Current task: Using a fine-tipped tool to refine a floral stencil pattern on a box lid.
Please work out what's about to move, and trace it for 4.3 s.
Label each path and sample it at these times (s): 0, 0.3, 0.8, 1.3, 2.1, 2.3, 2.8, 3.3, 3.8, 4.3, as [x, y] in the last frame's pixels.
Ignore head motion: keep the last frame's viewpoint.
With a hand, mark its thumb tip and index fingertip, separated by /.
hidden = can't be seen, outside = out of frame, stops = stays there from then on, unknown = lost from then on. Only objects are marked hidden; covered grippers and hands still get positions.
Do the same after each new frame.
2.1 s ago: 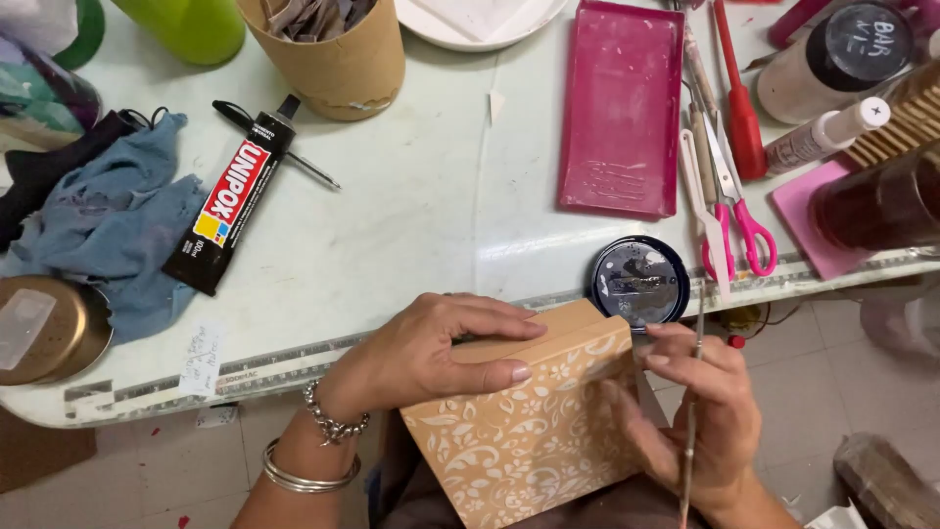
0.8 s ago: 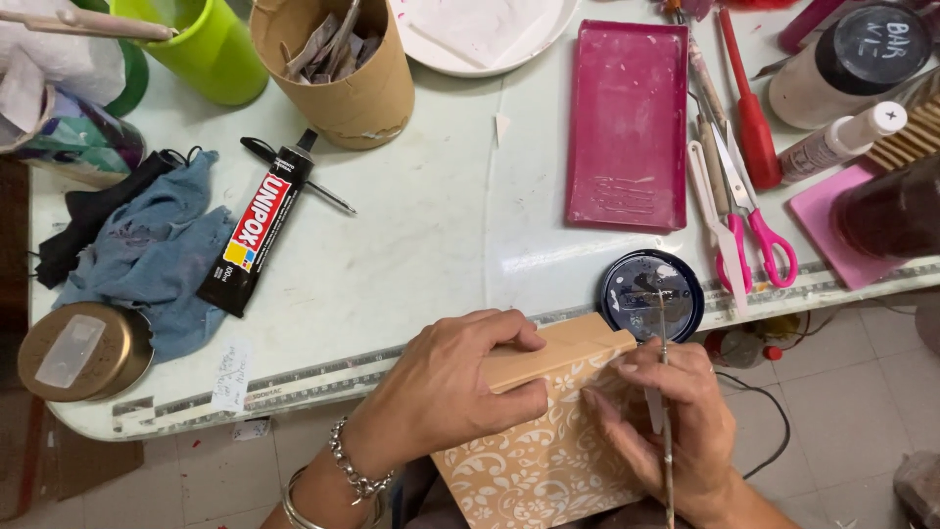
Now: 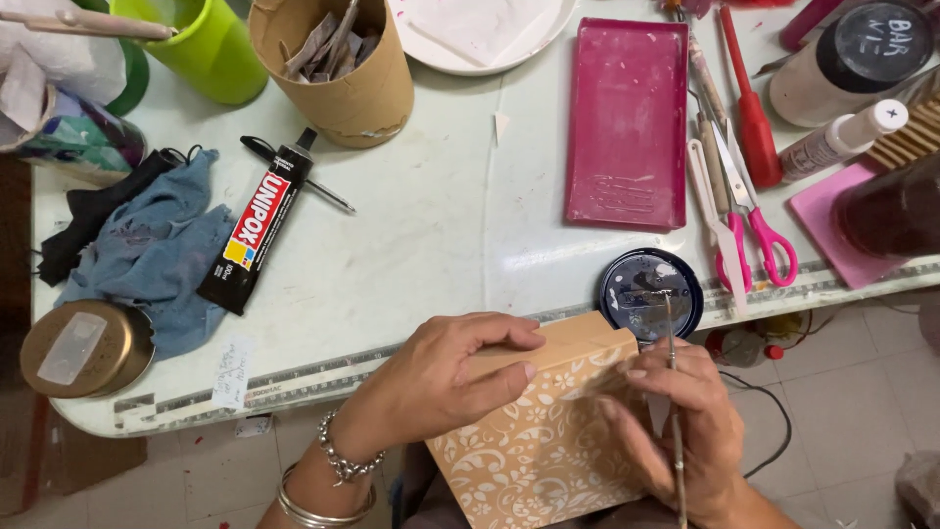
thin fine-tipped paintbrush: [677, 431] [731, 432] [705, 463] [708, 464] [683, 498] [665, 520] [735, 482] outside outside outside
left hand: [530, 375]/[541, 346] [489, 368]/[516, 334] [440, 465]/[413, 412] [484, 510]/[487, 419] [464, 475]/[477, 404] [462, 475]/[475, 405] [441, 475]/[476, 399] [446, 473]/[474, 421] [452, 471]/[478, 422] [453, 472]/[475, 428]
right hand: [603, 404]/[639, 377] [722, 447]/[746, 375] [686, 425]/[698, 404] [681, 425]/[689, 395] [636, 473]/[668, 479] [622, 502]/[653, 507] [695, 454]/[717, 449] outside stops

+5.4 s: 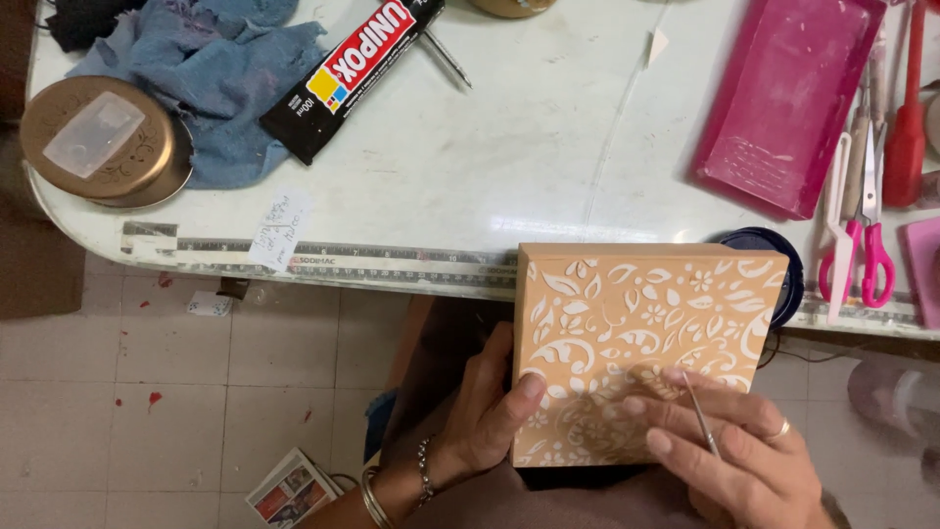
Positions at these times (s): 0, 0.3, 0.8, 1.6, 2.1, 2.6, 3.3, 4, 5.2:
thin fine-tipped paintbrush: [715, 456] [659, 468] [657, 471] [779, 484] [665, 488] [662, 479] [658, 484] [664, 478] [780, 467]
right hand: [685, 483]/[658, 432] [654, 477]/[598, 434] [646, 471]/[616, 454] [762, 492]/[804, 495] [625, 476]/[655, 481] [621, 467]/[660, 479] [615, 459]/[654, 483] [626, 465]/[657, 474] [767, 466]/[801, 470]

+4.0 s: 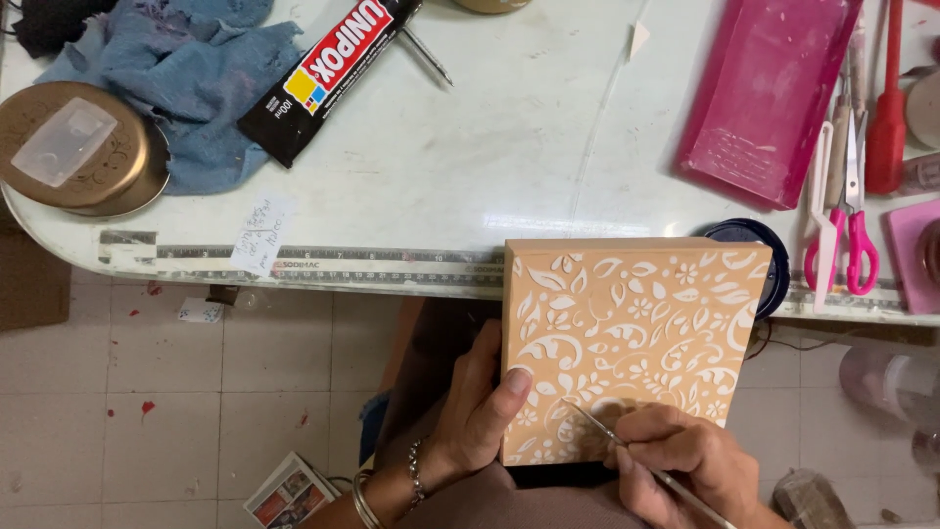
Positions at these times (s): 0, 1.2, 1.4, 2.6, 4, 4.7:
thin fine-tipped paintbrush: [656, 473] [771, 459] [767, 453] [694, 409] [673, 400] [671, 403]
left hand: [526, 377]/[536, 341] [528, 377]/[546, 333] [527, 379]/[541, 338] [536, 394]/[573, 337] [534, 370]/[560, 313] [531, 414]/[557, 342]
right hand: [619, 461]/[649, 470] [758, 458]/[792, 461] [755, 467]/[795, 456] [662, 398]/[700, 408] [646, 380]/[677, 403] [645, 385]/[673, 407]

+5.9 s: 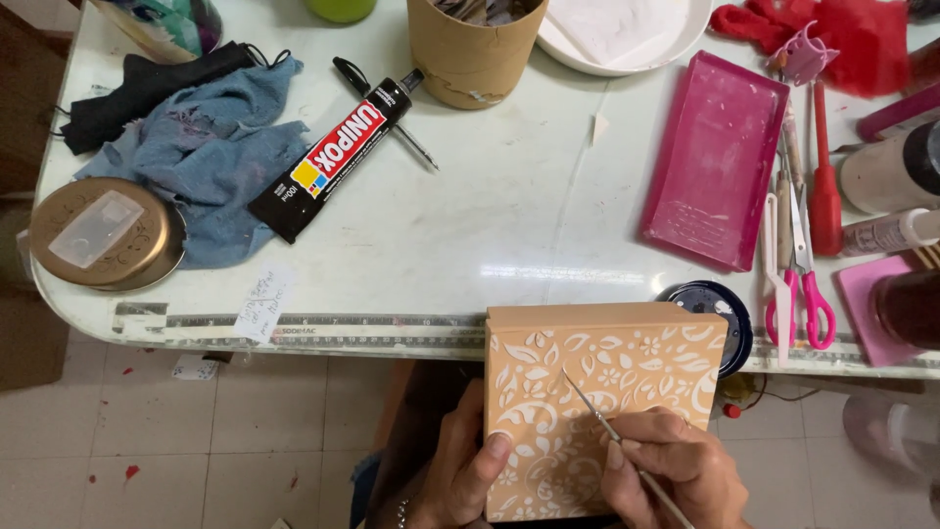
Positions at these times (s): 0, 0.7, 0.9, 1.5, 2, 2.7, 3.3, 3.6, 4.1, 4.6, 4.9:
thin fine-tipped paintbrush: [634, 461] [738, 438] [660, 432] [724, 462] [740, 440] [703, 437] [701, 431] stops
left hand: [496, 521]/[511, 444] [503, 503]/[517, 431] outside/[510, 444] [500, 439]/[529, 376] [507, 451]/[532, 384] [524, 509]/[492, 436] [527, 503]/[494, 437] [527, 512]/[496, 436] [503, 435]/[529, 387] [495, 478]/[497, 430] [502, 434]/[524, 386]
right hand: [611, 449]/[638, 465] outside/[662, 420] [645, 495]/[612, 425] [658, 461]/[637, 448] [738, 459]/[765, 416] [628, 414]/[644, 412] [627, 414]/[640, 406] [624, 407]/[642, 402] [624, 411]/[645, 407] [623, 412]/[638, 405] [629, 409]/[641, 398]

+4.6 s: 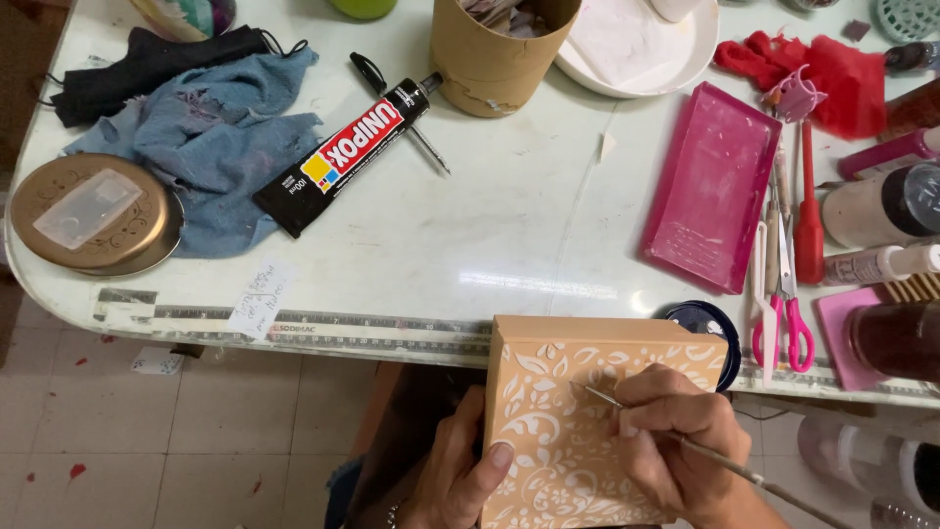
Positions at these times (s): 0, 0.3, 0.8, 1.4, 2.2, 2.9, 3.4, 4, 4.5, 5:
tan box with white floral pattern: [596, 426] [596, 427] [596, 427] [596, 428] [603, 425] [586, 425] [576, 422] stops
thin fine-tipped paintbrush: [699, 450] [702, 443] [702, 446] [699, 447] [875, 480] outside outside outside stops
left hand: [503, 491]/[510, 442] [508, 446]/[525, 397] [509, 449]/[528, 399] [505, 449]/[527, 408] [512, 445]/[528, 390] [500, 435]/[508, 384] [495, 439]/[501, 387] [504, 441]/[518, 392] [505, 440]/[509, 385] [501, 441]/[508, 394]
right hand: [628, 428]/[642, 421] [635, 426]/[645, 415] [629, 427]/[649, 419] [630, 426]/[649, 424] [884, 500]/[867, 490] outside [738, 499]/[760, 509] [727, 492]/[744, 503] [730, 490]/[750, 503] [729, 491]/[751, 505]

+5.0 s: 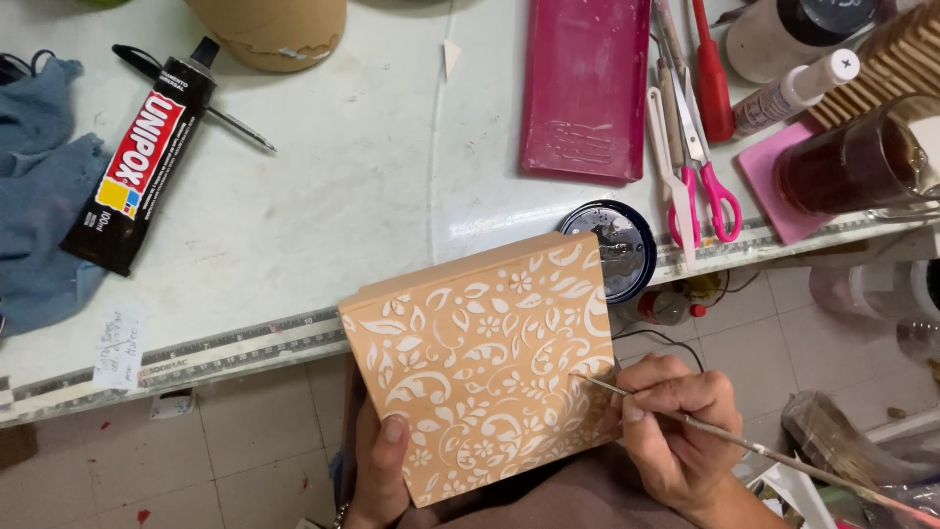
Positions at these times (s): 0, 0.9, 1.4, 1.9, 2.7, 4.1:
thin fine-tipped paintbrush: [723, 433] [721, 433] [757, 448] [750, 436] [720, 418] [718, 411]
left hand: [399, 415]/[421, 359] [398, 415]/[414, 361] [397, 412]/[408, 351] [397, 408]/[419, 362] [397, 412]/[395, 357] [398, 404]/[413, 357]
right hand: [633, 401]/[656, 410] [635, 398]/[658, 408] [714, 423]/[743, 429] [695, 414]/[713, 408] [630, 379]/[651, 382] [634, 374]/[650, 376]

